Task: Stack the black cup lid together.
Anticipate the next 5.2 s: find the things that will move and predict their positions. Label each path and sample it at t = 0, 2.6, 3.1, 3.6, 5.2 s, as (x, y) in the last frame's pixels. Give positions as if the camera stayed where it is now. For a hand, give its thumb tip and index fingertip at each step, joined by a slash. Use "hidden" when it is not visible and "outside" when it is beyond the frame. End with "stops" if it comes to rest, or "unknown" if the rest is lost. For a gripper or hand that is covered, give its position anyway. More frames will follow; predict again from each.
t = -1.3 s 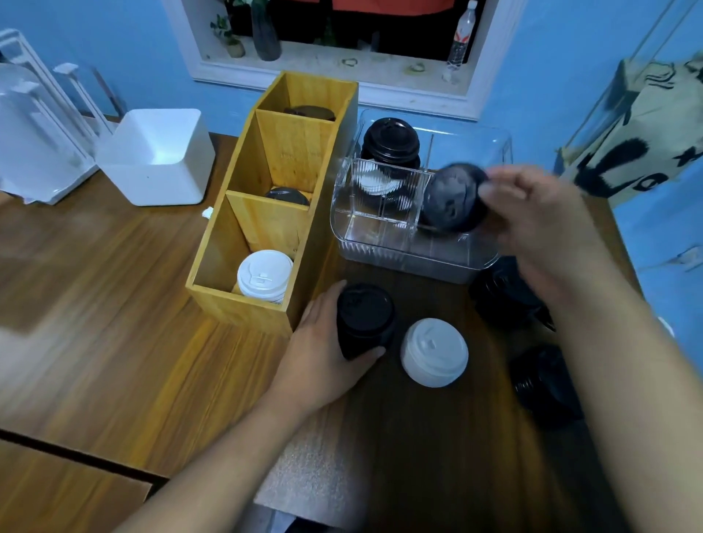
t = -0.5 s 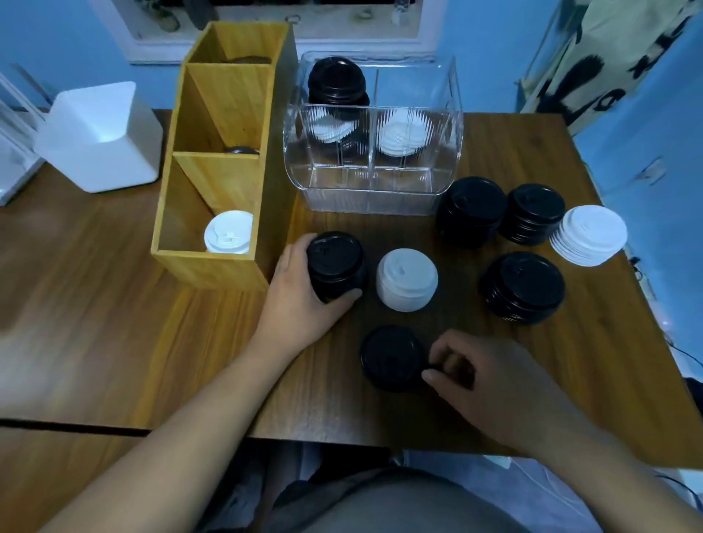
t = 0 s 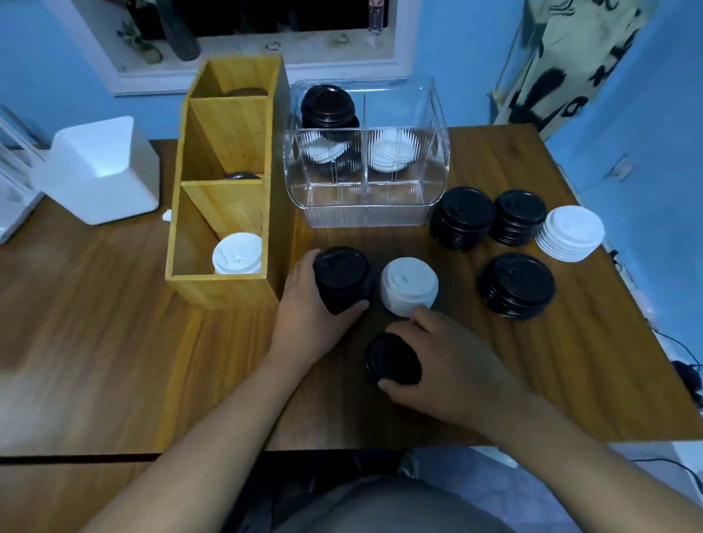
black cup lid: (392, 360) hidden hidden (421, 347) (421, 347)
black cup lid: (327, 103) (384, 188) (438, 343) (541, 290) (511, 272)
left hand: (365, 305)/(319, 249) (351, 267)/(306, 225) unknown
right hand: (377, 384)/(381, 328) (359, 216)/(377, 161) (410, 377)/(433, 308) (516, 321)/(539, 262) (419, 377)/(435, 317)

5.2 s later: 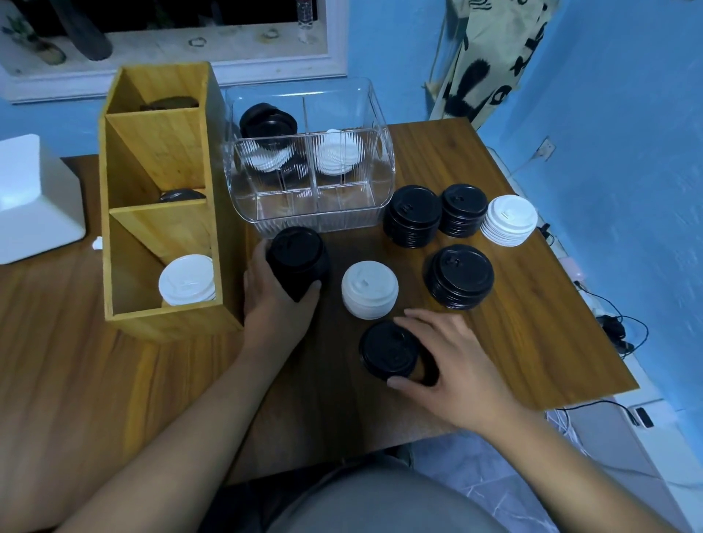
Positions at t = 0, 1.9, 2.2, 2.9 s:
black cup lid: (389, 349) (305, 263) (307, 255) (307, 255)
black cup lid: (270, 124) (270, 124) (270, 124) (252, 121)
right hand: (391, 379)/(399, 318) (291, 273)/(293, 235) (276, 218)/(283, 199) (252, 131)/(263, 113)

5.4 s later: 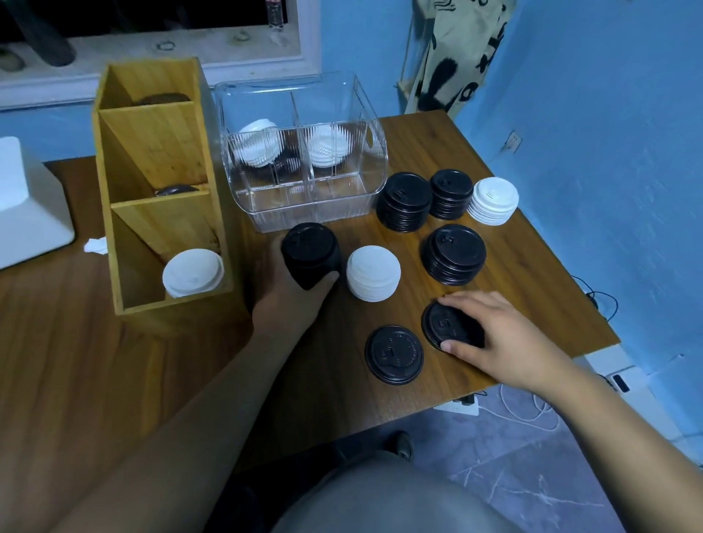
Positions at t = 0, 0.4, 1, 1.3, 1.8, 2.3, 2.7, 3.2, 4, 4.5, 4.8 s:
black cup lid: (450, 324) (346, 236) (308, 247) (315, 244) (315, 244) (315, 244) hidden hidden hidden hidden hidden
black cup lid: (394, 354) (394, 354) (394, 354) (394, 354) (394, 348) (379, 331) (317, 244) (316, 250) (369, 200) (471, 138) (466, 148)
stack of black cup lids: (311, 256) (311, 256) (311, 256) (311, 256) (311, 256) (311, 256) (311, 256) (311, 256) (370, 220) (470, 155) (467, 166)
right hand: (440, 348)/(438, 298) (335, 253)/(338, 213) (293, 261)/(295, 218) (321, 262)/(319, 225) (377, 374)/(388, 316) (384, 363)/(369, 301) (333, 261)/(304, 225) (308, 268)/(298, 236) (379, 235)/(370, 179) (470, 171)/(464, 122) (467, 182)/(455, 134)

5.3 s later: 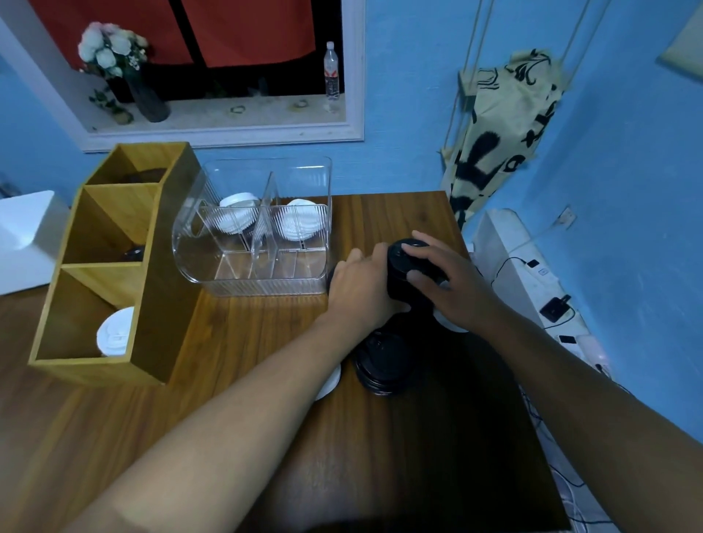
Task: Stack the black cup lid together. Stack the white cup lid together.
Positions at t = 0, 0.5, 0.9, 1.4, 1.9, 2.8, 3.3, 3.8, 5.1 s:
stack of white cup lids: (328, 382) (328, 382) (328, 382) (290, 368) (268, 368) (249, 357) stops
white cup lid: (300, 219) (300, 219) (300, 219) (300, 219) (300, 219) (300, 219) (299, 219) (297, 202) (298, 389)
left hand: (410, 304)/(386, 255) (373, 313)/(353, 252) (334, 319)/(331, 283) (283, 396)/(276, 330) (248, 403)/(232, 325) (250, 382)/(237, 320) (249, 382)/(238, 322) (250, 383)/(238, 322) (249, 392)/(245, 329)
right hand: (407, 274)/(403, 245) (406, 271)/(409, 233) (366, 375)/(368, 344) (312, 397)/(312, 368) (240, 395)/(241, 361) (256, 201)/(259, 186) (289, 243)/(302, 233) (273, 212)/(296, 193) (269, 414)/(298, 381)

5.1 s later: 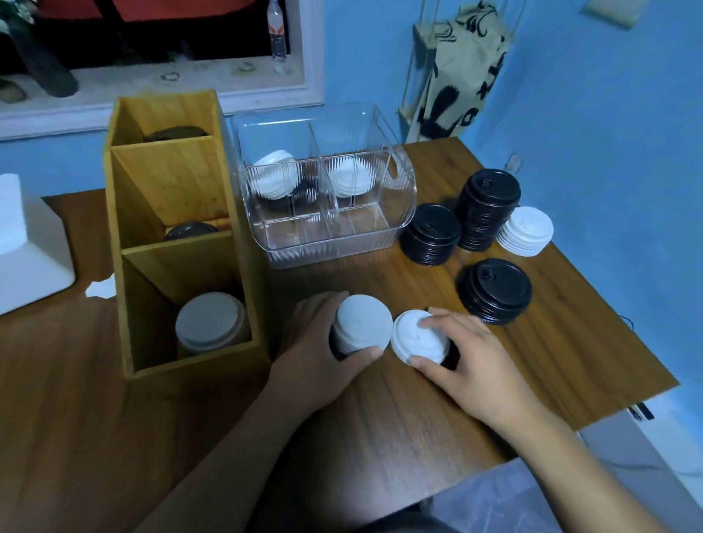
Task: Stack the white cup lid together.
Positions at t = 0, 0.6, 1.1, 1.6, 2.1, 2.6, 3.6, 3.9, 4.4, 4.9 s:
white cup lid: (420, 337) (423, 305) (368, 320) (355, 305) (355, 305) (355, 305) (355, 305) (355, 305) hidden hidden
white cup lid: (351, 176) (351, 176) (351, 176) (351, 176) (351, 176) (344, 175) (414, 320) (425, 311) (355, 305) (357, 306)
white cup lid: hidden hidden hidden hidden hidden hidden (401, 330) (358, 305) stops
left hand: (378, 351)/(346, 291) (374, 350)/(348, 291) (372, 354)/(342, 285) (372, 341)/(343, 285) (363, 329)/(327, 273) (364, 330)/(327, 273) (364, 332)/(330, 276) (364, 333)/(331, 276) (364, 333)/(325, 275) (366, 330)/(339, 281)
right hand: (411, 365)/(420, 329) (416, 323)/(429, 285) (356, 344)/(351, 307) (353, 307)/(350, 276) (348, 140)/(346, 142) (338, 195)/(356, 172) (395, 352)/(406, 289) (408, 341)/(412, 277) (350, 332)/(337, 291) (373, 304)/(365, 269)

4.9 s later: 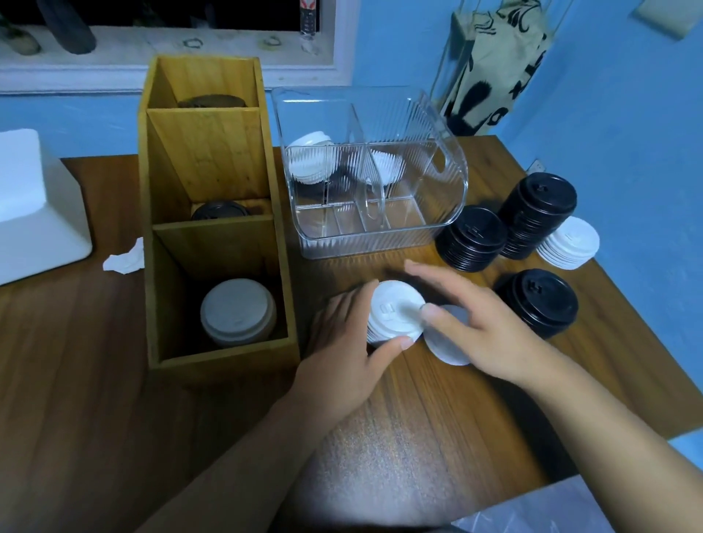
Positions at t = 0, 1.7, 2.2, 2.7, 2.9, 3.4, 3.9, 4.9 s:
white cup lid: (380, 168) (380, 168) (380, 168) (395, 153) (397, 126) (465, 257) (475, 313) (465, 402)
black cup lid: hidden hidden hidden hidden (386, 140) (444, 271) (458, 324) (458, 324)
right hand: (419, 308)/(410, 269) (410, 161)/(404, 166) (375, 175)/(387, 171) (369, 161)/(390, 145) (372, 138)/(386, 97) (453, 286)/(452, 235) (459, 338)/(464, 272) (450, 432)/(467, 369)

